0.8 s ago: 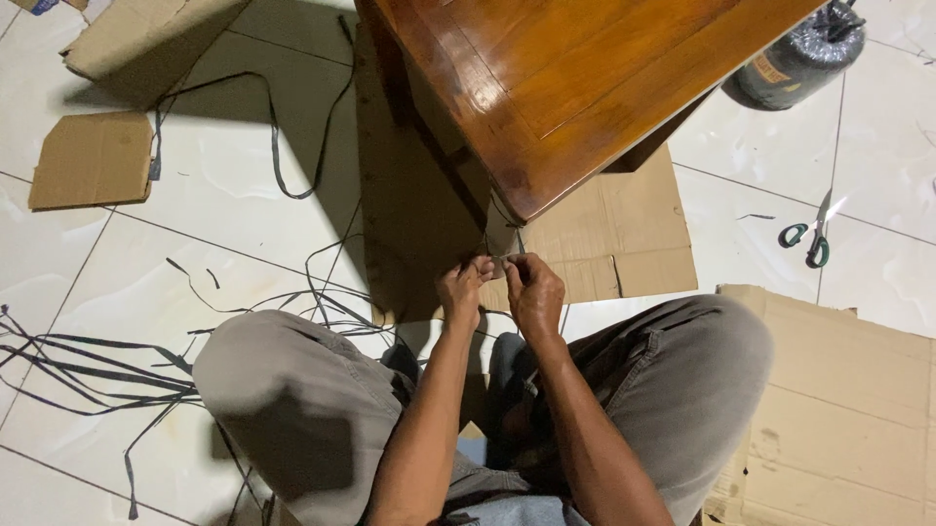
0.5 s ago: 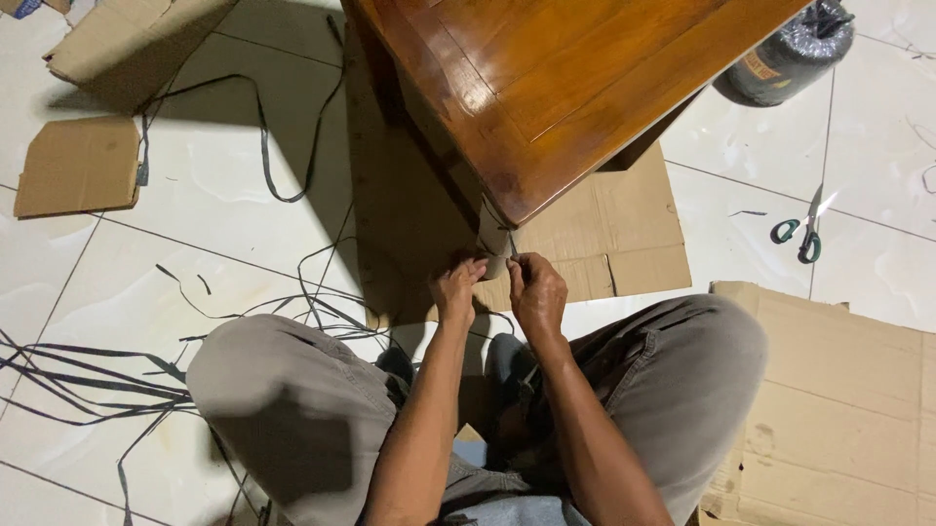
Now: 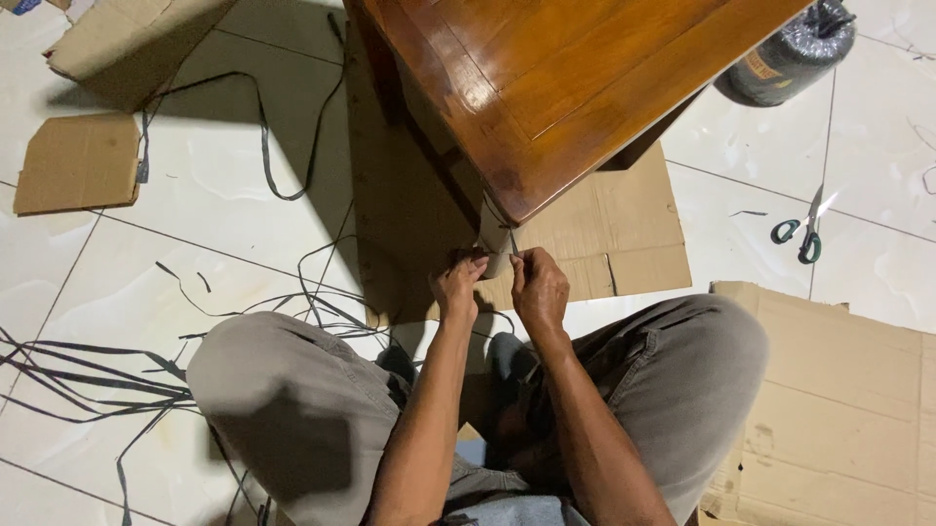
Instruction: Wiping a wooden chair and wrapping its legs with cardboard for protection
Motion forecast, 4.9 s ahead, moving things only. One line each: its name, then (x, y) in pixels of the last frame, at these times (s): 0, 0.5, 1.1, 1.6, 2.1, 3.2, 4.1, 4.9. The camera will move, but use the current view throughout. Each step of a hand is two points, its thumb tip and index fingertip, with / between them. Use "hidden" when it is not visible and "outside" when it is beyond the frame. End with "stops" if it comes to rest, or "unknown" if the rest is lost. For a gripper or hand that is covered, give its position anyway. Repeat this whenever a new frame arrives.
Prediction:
left hand: (469, 263)/(468, 254) (475, 256)/(485, 259) (469, 258)/(480, 257) (469, 255)/(469, 244) (491, 253)/(496, 261) (493, 253)/(495, 259) (493, 250)/(493, 262) (483, 251)/(494, 260)
right hand: (514, 258)/(518, 263) (515, 262)/(515, 261) (519, 260)/(518, 256) (516, 261)/(511, 266) (504, 262)/(500, 251) stops

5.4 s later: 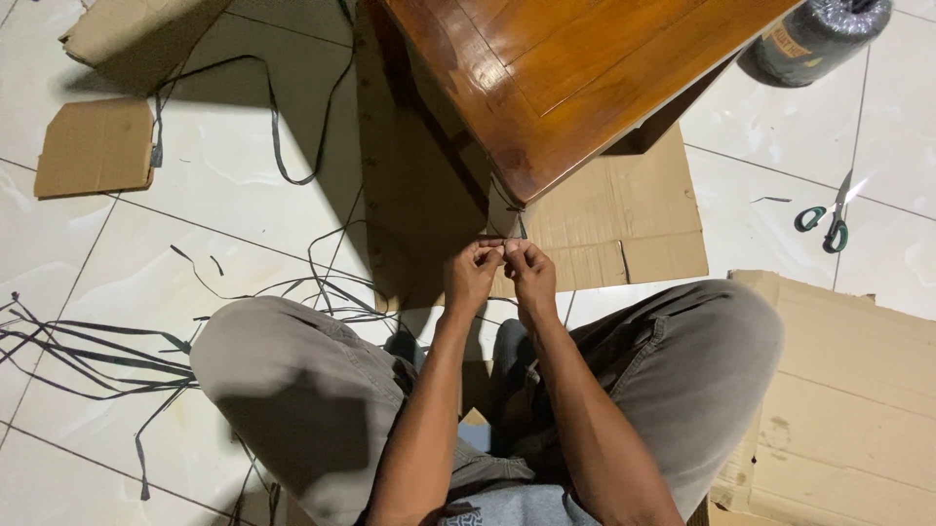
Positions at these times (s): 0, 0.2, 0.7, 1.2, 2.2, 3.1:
left hand: (504, 252)/(506, 255) (502, 253)/(505, 249) (498, 250)/(499, 248) (491, 246)/(490, 256) (490, 244)/(487, 254) (513, 253)/(505, 255)
right hand: (509, 243)/(505, 252) (508, 244)/(506, 251) (509, 247)/(507, 251) (518, 252)/(518, 250) (508, 263)/(506, 267) (499, 286)/(495, 293)

